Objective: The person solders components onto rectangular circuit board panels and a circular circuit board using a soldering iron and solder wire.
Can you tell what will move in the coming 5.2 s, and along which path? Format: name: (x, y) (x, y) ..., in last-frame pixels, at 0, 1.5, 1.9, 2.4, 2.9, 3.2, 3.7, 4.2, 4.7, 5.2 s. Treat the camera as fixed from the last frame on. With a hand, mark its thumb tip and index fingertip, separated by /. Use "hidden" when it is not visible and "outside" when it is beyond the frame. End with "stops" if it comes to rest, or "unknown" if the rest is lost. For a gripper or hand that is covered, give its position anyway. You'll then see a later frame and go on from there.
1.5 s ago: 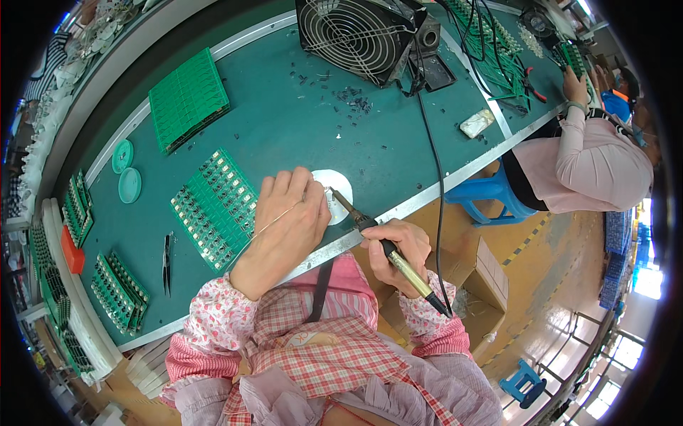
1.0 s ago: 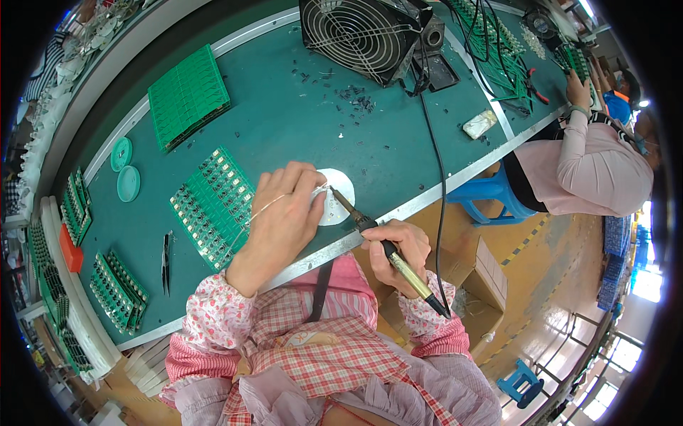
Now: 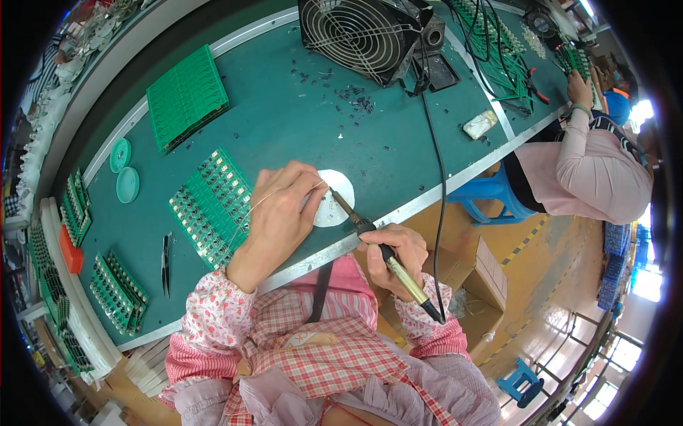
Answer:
soldering iron: (386, 252) (384, 205) (503, 156) (474, 62) (460, 56) stops
white circular circuit board: (328, 198) (313, 188) (288, 190) (261, 185) (250, 186) (193, 188) hidden hidden hidden hidden
solder wire: (273, 194) (233, 186) (207, 191) (172, 220) (145, 247) (132, 261) (131, 265) (192, 279) (174, 294) (151, 294)
left hand: (319, 193)/(319, 188) (315, 184)/(307, 164) (286, 183)/(283, 163) (245, 185)/(248, 159) (238, 190)/(236, 162) (163, 211)/(157, 193) (149, 221)/(152, 213) (252, 264)/(229, 265) (192, 277)/(189, 286) (169, 268)/(159, 267)
right hand: (367, 242)/(369, 236) (343, 220)/(377, 177) (506, 150)/(493, 131) (477, 55)/(464, 49) (371, 145)/(359, 137) (208, 174)/(213, 193) outside (229, 273)/(240, 259) (466, 79)/(449, 78) (484, 59)/(472, 56)

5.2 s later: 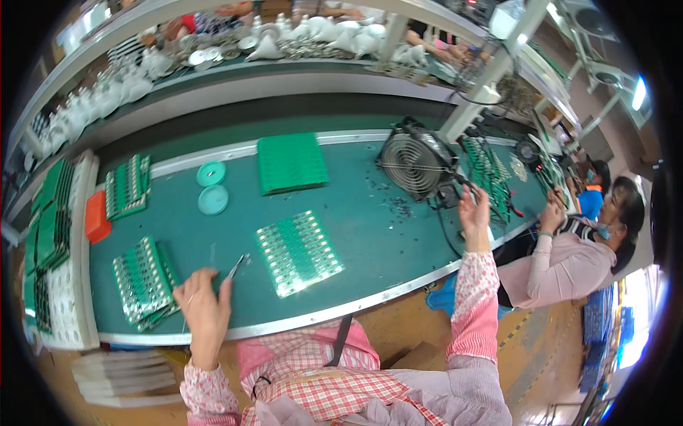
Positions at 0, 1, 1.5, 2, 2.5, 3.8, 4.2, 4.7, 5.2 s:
soldering iron: (468, 185) (343, 265) (349, 265) (349, 267) (347, 266) (348, 286) (350, 286) (340, 284) (336, 284)
solder wire: (192, 296) (207, 297) (208, 293) (210, 287) (211, 287) (242, 308) stops
metal tweezers: (232, 274) (221, 281) (222, 278) (224, 268) (226, 269) (258, 292) (261, 292) stops
left hand: (223, 282)/(215, 276) (238, 286)/(235, 279) (238, 279)/(236, 274) (238, 269)/(237, 265) (238, 270)/(238, 267) (272, 289)/(273, 287) (274, 290)/(275, 285) stops
right hand: (482, 189)/(474, 186) (330, 280)/(337, 250) (340, 276)/(345, 253) (340, 278)/(344, 256) (340, 279)/(344, 257) (337, 290)/(340, 275) (335, 292)/(341, 278) (327, 301)/(337, 284) (323, 300)/(332, 284)

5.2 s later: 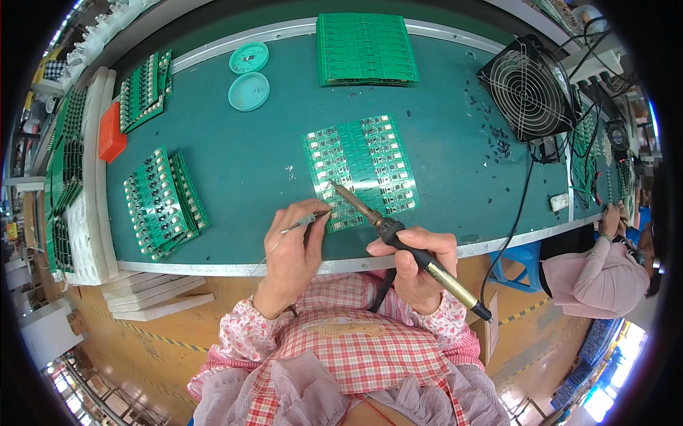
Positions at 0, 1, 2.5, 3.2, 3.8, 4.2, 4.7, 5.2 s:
soldering iron: (411, 249) (395, 264) (372, 278) (407, 266) (410, 251) (407, 246) (412, 250) (410, 251)
solder wire: (280, 241) (279, 243) (281, 241) (281, 241) (273, 236) (237, 208) stops
metal tweezers: (305, 220) (307, 221) (309, 220) (309, 220) (300, 219) (255, 182) stops
left hand: (320, 219)/(323, 208) (320, 218)/(323, 211) (322, 219)/(323, 209) (321, 219)/(324, 209) (317, 220)/(317, 210) (277, 184)/(274, 175) (277, 176)/(273, 177) (275, 178)/(272, 173)
right hand: (383, 253)/(401, 235) (365, 256)/(383, 244) (347, 262)/(363, 253) (378, 257)/(396, 248) (388, 242)/(401, 233) (385, 238)/(399, 231) (391, 243)/(406, 234) (391, 245)/(406, 237)

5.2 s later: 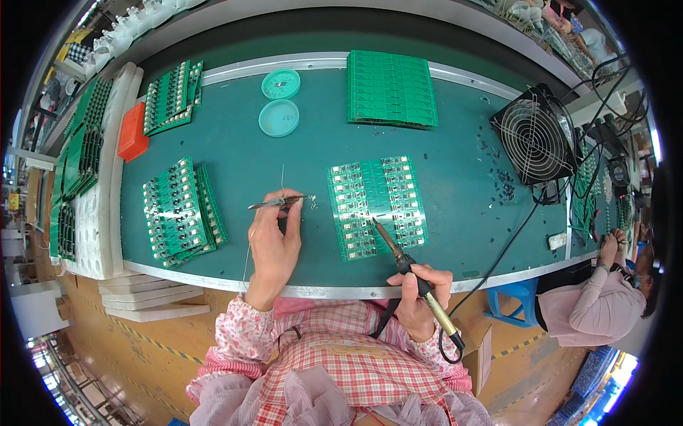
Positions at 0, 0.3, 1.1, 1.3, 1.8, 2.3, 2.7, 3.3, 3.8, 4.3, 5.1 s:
soldering iron: (417, 282) (419, 281) (401, 255) (397, 235) (413, 248) (413, 249) (413, 250) (426, 286) (420, 287) (418, 291) (409, 283)
solder wire: (257, 224) (257, 224) (262, 232) (279, 254) (291, 267) (289, 256) (292, 254) (295, 258) stops
metal tweezers: (277, 201) (277, 200) (284, 212) (306, 233) (318, 250) (310, 241) (316, 241) (322, 244) stops
green rectangular circuit board panel: (376, 208) (376, 208) (386, 200) (372, 189) stops
left hand: (296, 204)/(294, 198) (296, 203)/(294, 198) (306, 218)/(308, 213) (327, 238)/(329, 233) (335, 252)/(334, 249) (330, 244)/(331, 240) (331, 242)/(334, 237) stops
right hand: (400, 276)/(415, 269) (401, 274)/(416, 266) (382, 255)/(392, 227) (379, 242)/(386, 211) (393, 249)/(405, 228) unknown

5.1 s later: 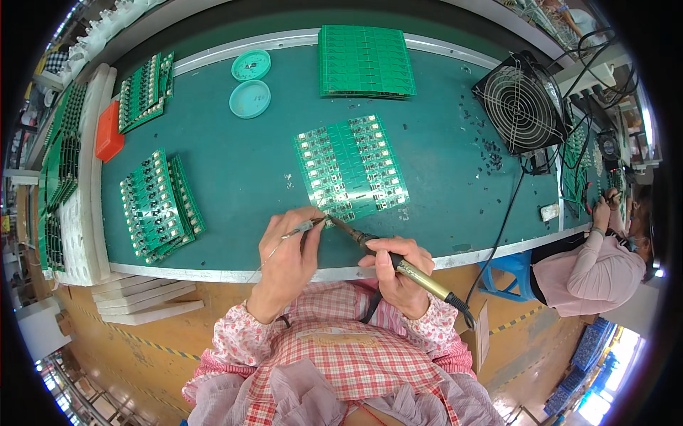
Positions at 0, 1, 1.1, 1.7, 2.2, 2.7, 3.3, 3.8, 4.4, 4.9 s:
soldering iron: (395, 261) (402, 273) (396, 268) (400, 257) (398, 253) (400, 255) (399, 254) (398, 255) (398, 256) (396, 263)
solder wire: (276, 246) (275, 248) (276, 247) (243, 237) (231, 221) (234, 219) (235, 224) (236, 230) (261, 252) (262, 252)
metal tweezers: (304, 227) (303, 227) (304, 228) (267, 215) (252, 194) (254, 195) (255, 199) (258, 207) (289, 231) (290, 231)
left hand: (315, 226)/(317, 216) (313, 225)/(316, 216) (312, 226)/(316, 218) (294, 218)/(291, 208) (272, 197)/(270, 191) (275, 196)/(271, 193) (274, 201)/(272, 196) (277, 207)/(277, 201) (301, 229)/(304, 222) (304, 229)/(306, 220)
right hand: (369, 251)/(371, 243) (379, 257)/(381, 249) (379, 256)/(380, 247) (378, 251)/(386, 239) (380, 247)/(385, 234) (381, 247)/(385, 235) (380, 248)/(386, 235) (381, 247)/(386, 236) (379, 245)/(386, 235) (375, 258)/(383, 248)

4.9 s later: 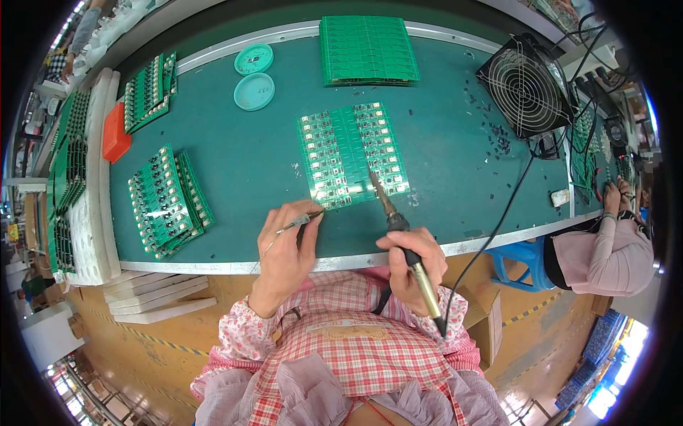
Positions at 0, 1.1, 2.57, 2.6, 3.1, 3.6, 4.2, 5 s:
soldering iron: (408, 249) (393, 269) (408, 274) (411, 267) (412, 201) (438, 190) (493, 148) (436, 161)
solder wire: (272, 242) (276, 242) (278, 244) (279, 243) hidden hidden (227, 269) (282, 235)
metal tweezers: (300, 220) (302, 220) (306, 222) (307, 222) (294, 206) (263, 202) (238, 234) (276, 228)
green rectangular circuit board panel: (352, 155) (352, 155) (352, 155) (352, 155) (347, 152) (355, 146) (409, 209) (357, 216)
left hand: (314, 219)/(316, 209) (316, 221)/(314, 209) (317, 220)/(320, 211) (317, 220)/(320, 211) (319, 215)/(312, 205) (293, 203)/(292, 195) (264, 232)/(264, 222) (308, 246)/(310, 233)
right hand: (386, 245)/(394, 234) (371, 271)/(373, 258) (390, 260)/(390, 254) (392, 255)/(392, 248) (395, 206)/(408, 177) (418, 174)/(432, 155) (457, 145)/(461, 129) (409, 159)/(413, 144)

